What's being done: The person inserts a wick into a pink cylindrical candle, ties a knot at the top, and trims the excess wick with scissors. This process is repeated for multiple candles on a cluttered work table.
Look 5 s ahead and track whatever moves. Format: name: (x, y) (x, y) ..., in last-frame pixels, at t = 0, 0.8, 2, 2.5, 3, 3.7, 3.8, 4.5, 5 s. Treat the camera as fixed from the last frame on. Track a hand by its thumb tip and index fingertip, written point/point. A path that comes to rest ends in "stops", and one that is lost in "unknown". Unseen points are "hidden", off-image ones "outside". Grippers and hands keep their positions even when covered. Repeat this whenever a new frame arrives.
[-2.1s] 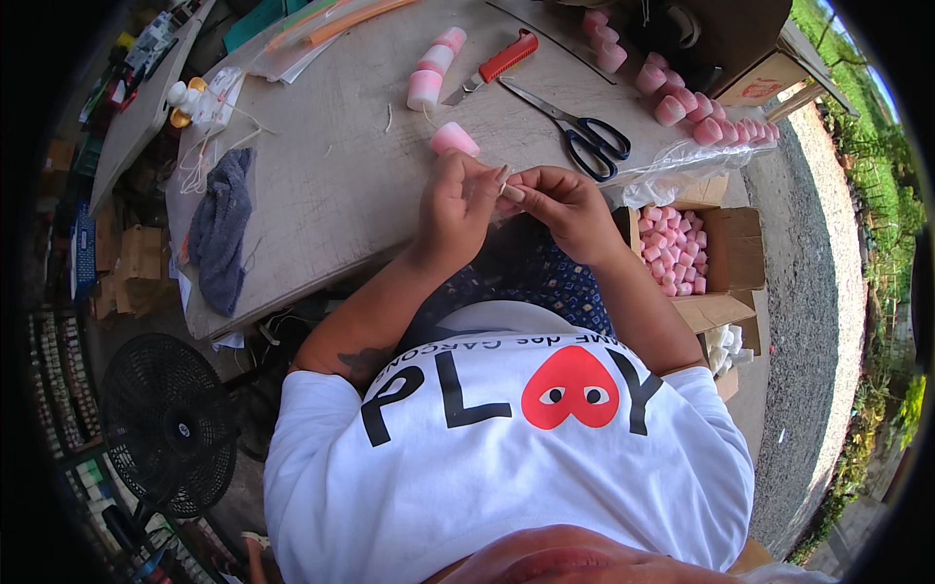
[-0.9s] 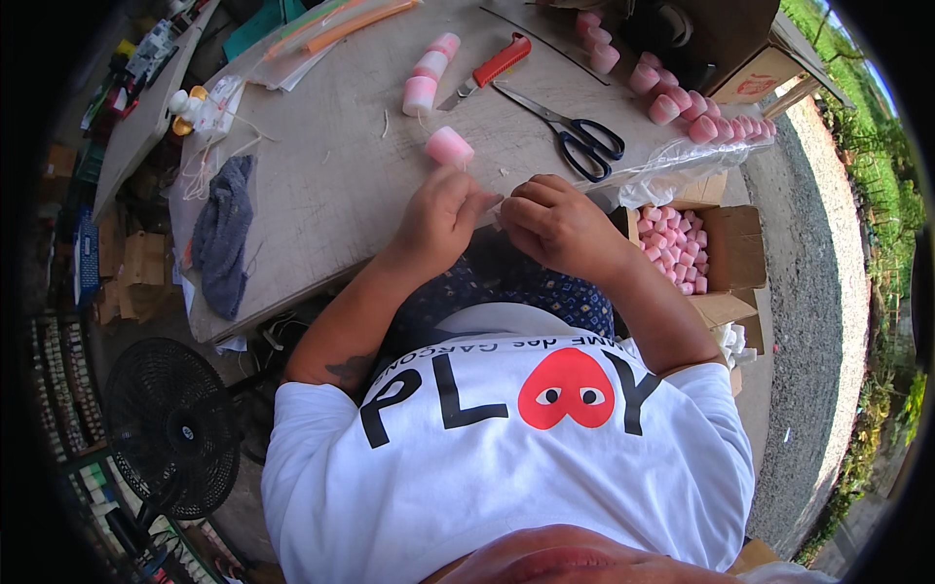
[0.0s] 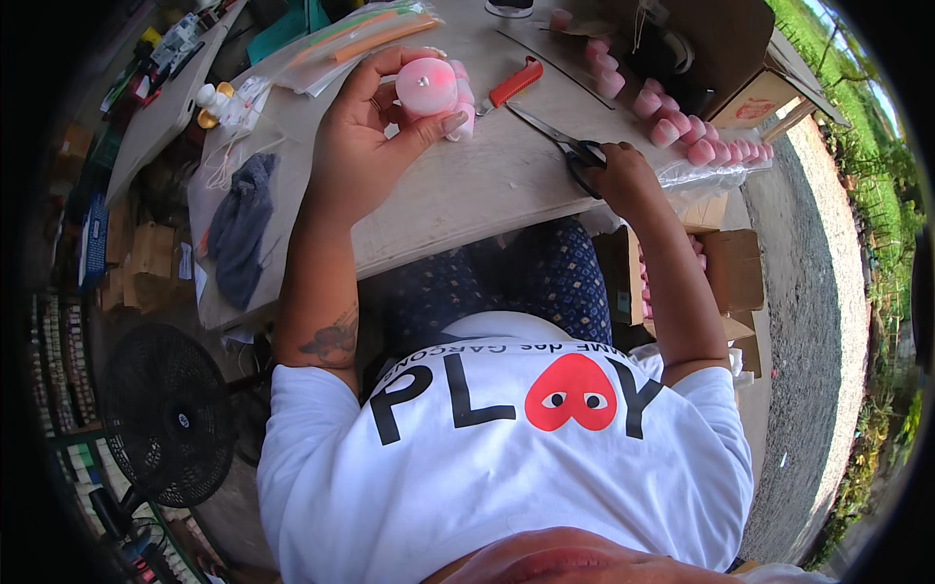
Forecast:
black-handled scissors: (564, 142) (831, 234) (683, 158) (524, 248) (579, 215) (595, 156) (584, 138) stops
pink cylindrical candle: (425, 88) (507, 143) (512, 154) (435, 124) (448, 137) hidden hidden hidden hidden
left hand: (452, 119)/(435, 63) (542, 171)/(514, 130) (533, 175)/(502, 137) (419, 119)/(461, 105) (480, 148)/(455, 122) (461, 187)/(485, 169) (457, 187)/(477, 172) (482, 184)/(486, 181) (490, 180)/(491, 164)
right hand: (591, 169)/(602, 162) (729, 185)/(774, 148) (562, 185)/(579, 130) (567, 286)/(515, 288) (567, 250)/(562, 253) (615, 180)/(628, 160) (599, 163)/(608, 141) (526, 160)/(508, 155) (501, 189)/(499, 178)

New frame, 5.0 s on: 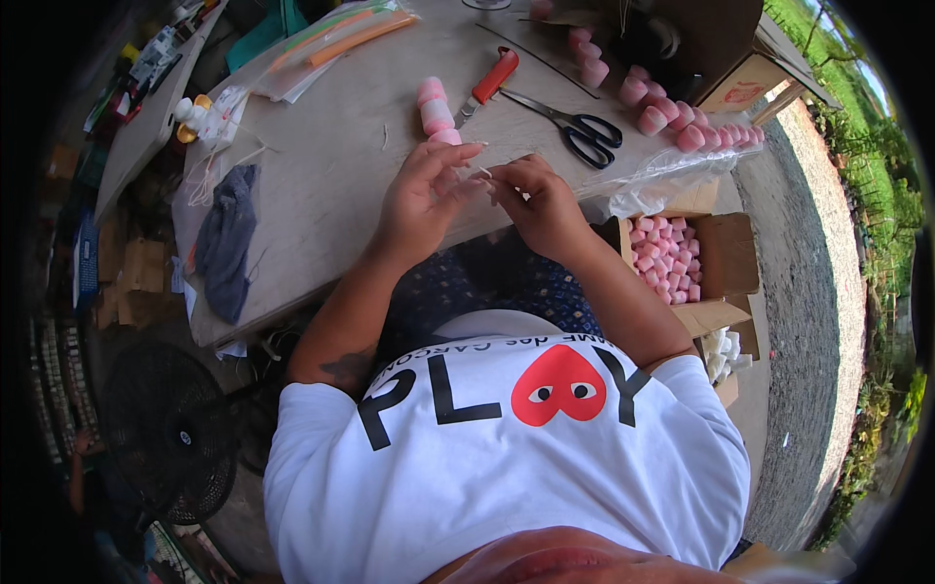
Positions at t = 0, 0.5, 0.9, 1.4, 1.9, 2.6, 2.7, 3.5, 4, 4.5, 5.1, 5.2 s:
left hand: (472, 180)/(472, 163) (482, 168)/(490, 158) (503, 182)/(501, 172) (491, 179)/(488, 178) (475, 160)/(480, 161) (488, 169)/(476, 166) (487, 167)/(475, 169) (486, 162)/(470, 162) (481, 156)/(465, 166) (477, 172)/(469, 184) (446, 174)/(459, 144) (453, 178)/(468, 137)
right hand: (484, 188)/(481, 177) (502, 186)/(498, 175) (522, 181)/(521, 171) (517, 183)/(515, 174) (491, 187)/(488, 175) (501, 188)/(489, 186) (500, 188)/(491, 184) (497, 178)/(492, 179) (501, 184)/(500, 173) (492, 202)/(487, 184) (508, 207)/(515, 205) (516, 196)/(523, 195)

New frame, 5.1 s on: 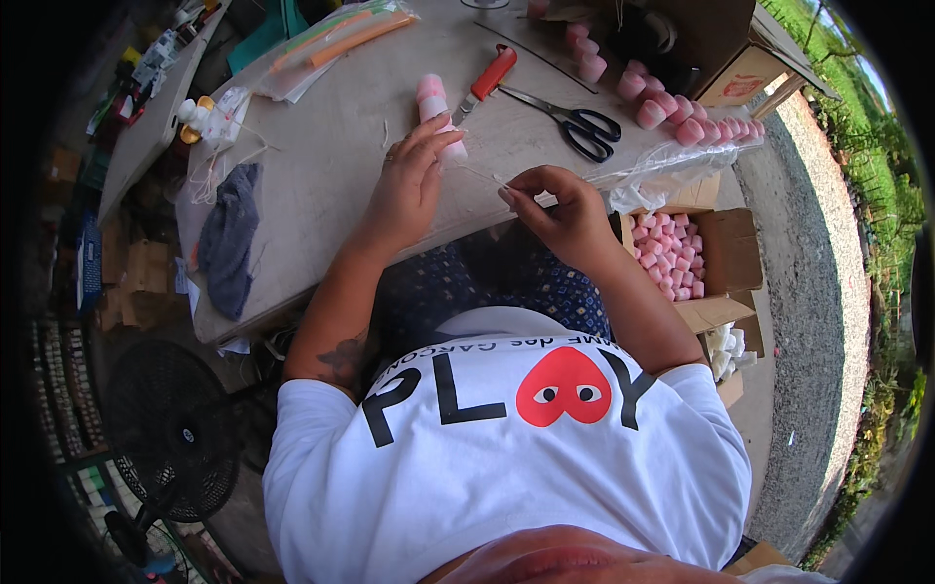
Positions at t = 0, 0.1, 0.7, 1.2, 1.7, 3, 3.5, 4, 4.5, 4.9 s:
pink cylindrical candle: (451, 145) (453, 145) (480, 132) (481, 134) (467, 133) (473, 136) (459, 136) stops
left hand: (447, 168)/(460, 138) (454, 173)/(468, 132) (489, 160)/(493, 154) (511, 162)/(522, 162) (503, 158)/(505, 157) (479, 152)/(486, 159) (486, 159)/(475, 164) (488, 162)/(480, 170) (487, 162)/(488, 162) (487, 164)/(483, 162)
right hand: (509, 200)/(515, 198) (516, 189)/(523, 188) (508, 175)/(506, 167) (531, 161)/(529, 153) (518, 169)/(520, 160) (490, 171)/(493, 160) (502, 174)/(488, 175) (500, 175)/(493, 174) (507, 169)/(503, 167) (500, 177)/(504, 171)

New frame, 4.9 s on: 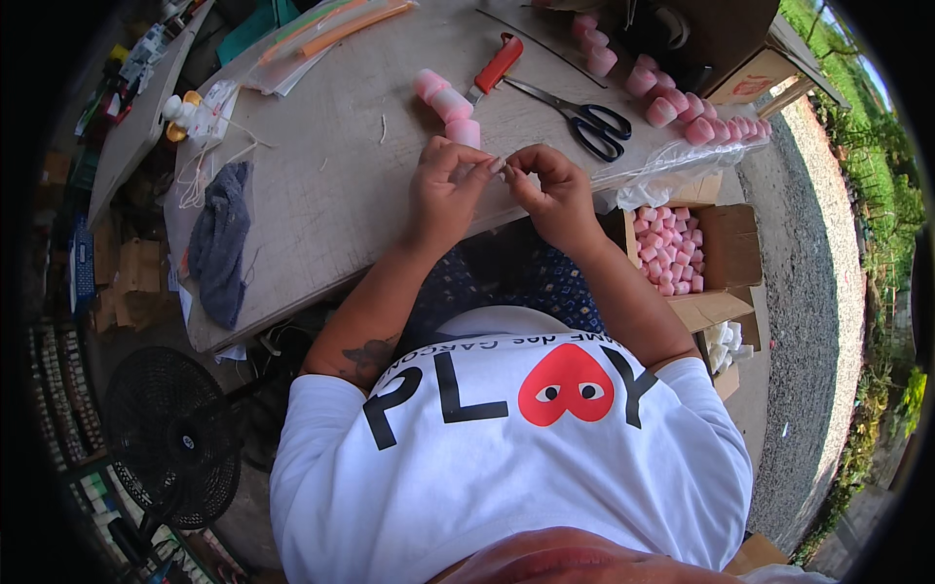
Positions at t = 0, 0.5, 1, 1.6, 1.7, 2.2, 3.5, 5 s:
black-handled scissors: (574, 114) (574, 114) (574, 114) hidden hidden hidden (772, 223) (557, 125)
pink cylindrical candle: (463, 133) (466, 133) (477, 140) (458, 124) (455, 128) (457, 136) (480, 151) (471, 147)
left hand: (492, 163)/(488, 160) (492, 162)/(490, 163) (470, 163)/(486, 148) (462, 151)/(461, 101) (466, 156)/(456, 106) (478, 162)/(451, 114) (498, 168)/(486, 125) (490, 168)/(472, 127)
right hand: (507, 177)/(510, 169) (507, 180)/(506, 157) (516, 188)/(521, 176) (493, 149)/(490, 125) (463, 149)/(460, 130) (476, 151)/(466, 129) (649, 186)/(686, 122) (519, 181)/(527, 142)

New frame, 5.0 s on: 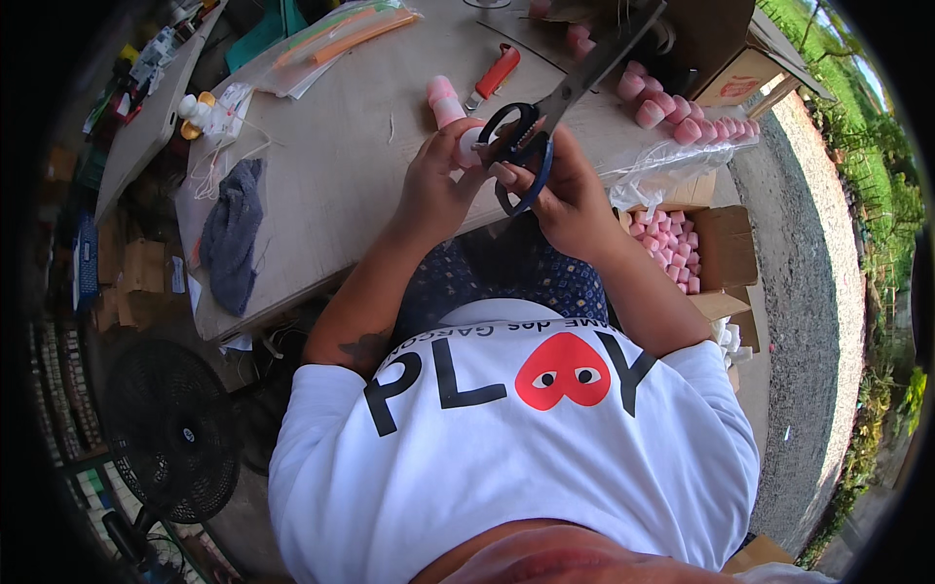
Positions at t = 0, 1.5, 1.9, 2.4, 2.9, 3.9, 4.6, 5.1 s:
black-handled scissors: (544, 117) (658, 161) (565, 117) (570, 125) (570, 125) (586, 147) (476, 222) (571, 133)
pale pink cylindrical candle: (449, 112) (449, 112) (449, 112) (395, 147) (393, 161) (395, 156) (395, 156) (402, 163)
pink cylindrical candle: (440, 91) (440, 91) (440, 91) (432, 136) (446, 155) (465, 153) stops
left hand: (488, 166)/(472, 128) (538, 208)/(545, 157) (472, 175)/(467, 167) (328, 178)/(324, 181) (385, 170)/(375, 146) (416, 169)/(416, 157) stops
right hand: (513, 170)/(519, 136) (650, 188)/(657, 177) (573, 147)/(585, 127) (490, 165)/(480, 118) (457, 173)/(446, 137) (614, 182)/(621, 165) (471, 233)/(475, 255) (562, 165)/(583, 159)

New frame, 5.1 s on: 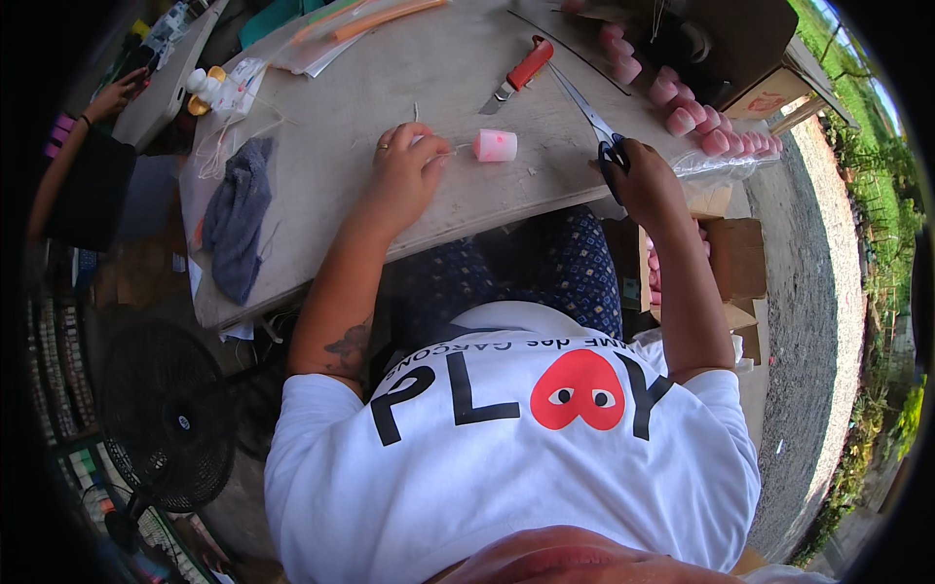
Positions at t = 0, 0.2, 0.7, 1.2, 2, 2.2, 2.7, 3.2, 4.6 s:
black-handled scissors: (603, 134) (579, 111) (596, 126) stops
pale pink cylindrical candle: (426, 151) (430, 154) (441, 165) (516, 179) (400, 127) stops
pink cylindrical candle: (495, 146) (495, 146) (728, 210) hidden hidden hidden hidden hidden hidden
piece of white wick: hidden hidden hidden hidden (515, 193) (537, 199) (535, 198) (554, 203) (548, 165)
left hand: (438, 162)/(441, 150) (431, 148)/(431, 138) (414, 133)/(447, 135) (529, 195)/(503, 117) (504, 190)/(504, 169) (528, 194)/(523, 193) (532, 195)/(526, 190) (542, 196)/(537, 192) (544, 142)/(555, 134)
right hand: (591, 166)/(612, 162) (572, 140)/(589, 119) (721, 214)/(733, 182) (535, 166)/(516, 150) (530, 206)/(535, 197) (536, 214)/(542, 200) (543, 207)/(543, 195) (553, 208)/(552, 196) (556, 180)/(547, 170)

